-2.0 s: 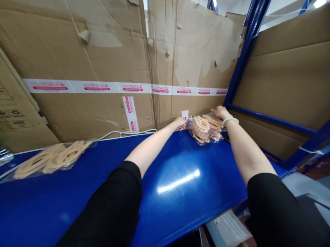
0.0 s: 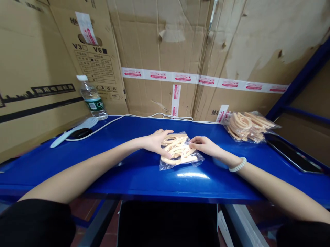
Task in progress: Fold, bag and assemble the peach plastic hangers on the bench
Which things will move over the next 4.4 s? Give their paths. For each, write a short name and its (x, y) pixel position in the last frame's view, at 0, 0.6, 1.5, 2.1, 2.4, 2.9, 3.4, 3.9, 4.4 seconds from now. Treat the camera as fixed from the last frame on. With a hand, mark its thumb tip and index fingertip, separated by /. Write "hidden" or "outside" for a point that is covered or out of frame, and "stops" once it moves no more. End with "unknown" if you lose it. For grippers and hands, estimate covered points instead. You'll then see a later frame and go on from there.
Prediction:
clear plastic bag: (179, 152) (182, 139) (181, 154) (184, 150) (186, 145) (194, 133) (189, 125) (181, 113) (141, 112)
peach folding hanger: hidden hidden hidden hidden hidden hidden (189, 141) (182, 145) (182, 145)
left hand: (170, 157)/(173, 131) (176, 139)/(172, 116) (168, 139)/(167, 141) (172, 136)/(167, 135) (174, 127)/(171, 128) (188, 109)/(187, 110) (188, 104)/(186, 102) (187, 100)/(185, 95) (132, 98)/(129, 99)
right hand: (188, 146)/(189, 145) (195, 137)/(197, 135) (207, 144)/(195, 149) (206, 149)/(198, 151) (206, 146)/(201, 148) (207, 141)/(209, 145) (205, 139)/(207, 142) (203, 139)/(205, 141) (204, 137)/(203, 138)

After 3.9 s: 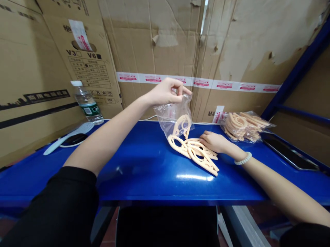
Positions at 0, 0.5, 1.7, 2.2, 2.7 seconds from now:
clear plastic bag: (174, 115) (136, 115) (126, 120) stops
peach folding hanger: (181, 128) (180, 131) hidden (165, 126) (159, 127)
peach folding hanger: (179, 145) (179, 145) (176, 129) (173, 131) (173, 131)
peach folding hanger: (201, 147) (201, 148) (183, 125) stops
peach folding hanger: (203, 161) (203, 161) (183, 127) (189, 128) (189, 130)
left hand: (180, 102)/(178, 98) (126, 102)/(124, 102) (178, 132)/(178, 122) (163, 126)/(167, 126) (154, 128)/(161, 127)
right hand: (200, 140)/(202, 142) (200, 138)/(200, 139) (187, 132)/(181, 122) (188, 136)/(184, 127) (190, 136)/(185, 126)

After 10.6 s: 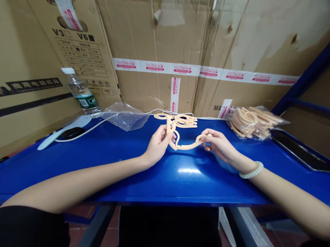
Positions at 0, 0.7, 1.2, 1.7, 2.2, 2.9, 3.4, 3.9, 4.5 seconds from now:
peach folding hanger: (174, 136) (179, 154) (175, 164) (175, 166) (173, 165) (172, 149) (174, 147) (175, 147) (178, 140)
small peach hanger clip piece: hidden hidden hidden hidden hidden (210, 130) (205, 136) (202, 137) (202, 137)
left hand: (175, 132)/(173, 131) (185, 147)/(186, 145) (187, 152)/(189, 156) (187, 153)/(186, 160) (187, 151)/(184, 159) (179, 136)/(181, 137) (176, 136)/(181, 133) (178, 130)/(182, 132) (183, 138)/(179, 137)
right hand: (199, 140)/(203, 139) (193, 147)/(193, 144) (191, 151)/(189, 151) (196, 158)/(189, 159) (193, 157)/(190, 159) (206, 135)/(205, 129) (207, 137)/(205, 127) (184, 166)/(176, 163) (192, 151)/(190, 153)

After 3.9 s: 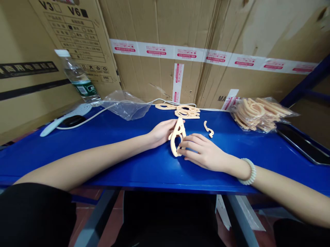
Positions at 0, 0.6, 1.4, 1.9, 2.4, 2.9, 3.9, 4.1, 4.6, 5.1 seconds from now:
peach folding hanger: (177, 137) (181, 130) (176, 128) (176, 128) (176, 128) (180, 132) (179, 133) (180, 133) (184, 126) (198, 148)
curved peach hanger arm: hidden (207, 132) (199, 130) (200, 130) stops
left hand: (181, 120)/(185, 122) (186, 128)/(182, 127) (177, 120)/(179, 123) (176, 119)/(177, 122) (178, 122)/(178, 123) (184, 130)/(185, 124) (184, 130)/(186, 125) (184, 129)/(188, 126) (181, 129)/(184, 127) (184, 140)/(184, 142)
right hand: (186, 155)/(178, 152) (194, 141)/(192, 143) (202, 136)/(199, 141) (211, 133)/(206, 132) (202, 139)/(197, 140) (194, 147)/(188, 143) (193, 150)/(186, 145) (194, 148)/(185, 137) (200, 131)/(198, 125) (189, 143)/(189, 151)

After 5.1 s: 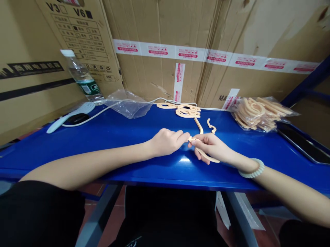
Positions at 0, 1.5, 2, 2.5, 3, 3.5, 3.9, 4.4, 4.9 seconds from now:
peach folding hanger: (199, 145) (178, 129) (178, 128) (175, 136) (171, 128) (176, 126) (177, 125) (177, 125) (177, 122)
left hand: (185, 138)/(185, 140) (167, 115)/(165, 119) (176, 125)/(174, 109) (188, 141)/(183, 141) (186, 142)/(184, 145) (180, 138)/(182, 137) (181, 141)/(181, 137) (180, 139)/(179, 137) (182, 143)/(190, 134)
right hand: (190, 140)/(190, 149) (211, 132)/(198, 128) (193, 138)/(195, 135) (191, 144)/(190, 141) (190, 145)/(189, 144) (194, 135)/(190, 134) (194, 137)/(187, 132) (211, 133)/(209, 133) (203, 136)/(199, 135)

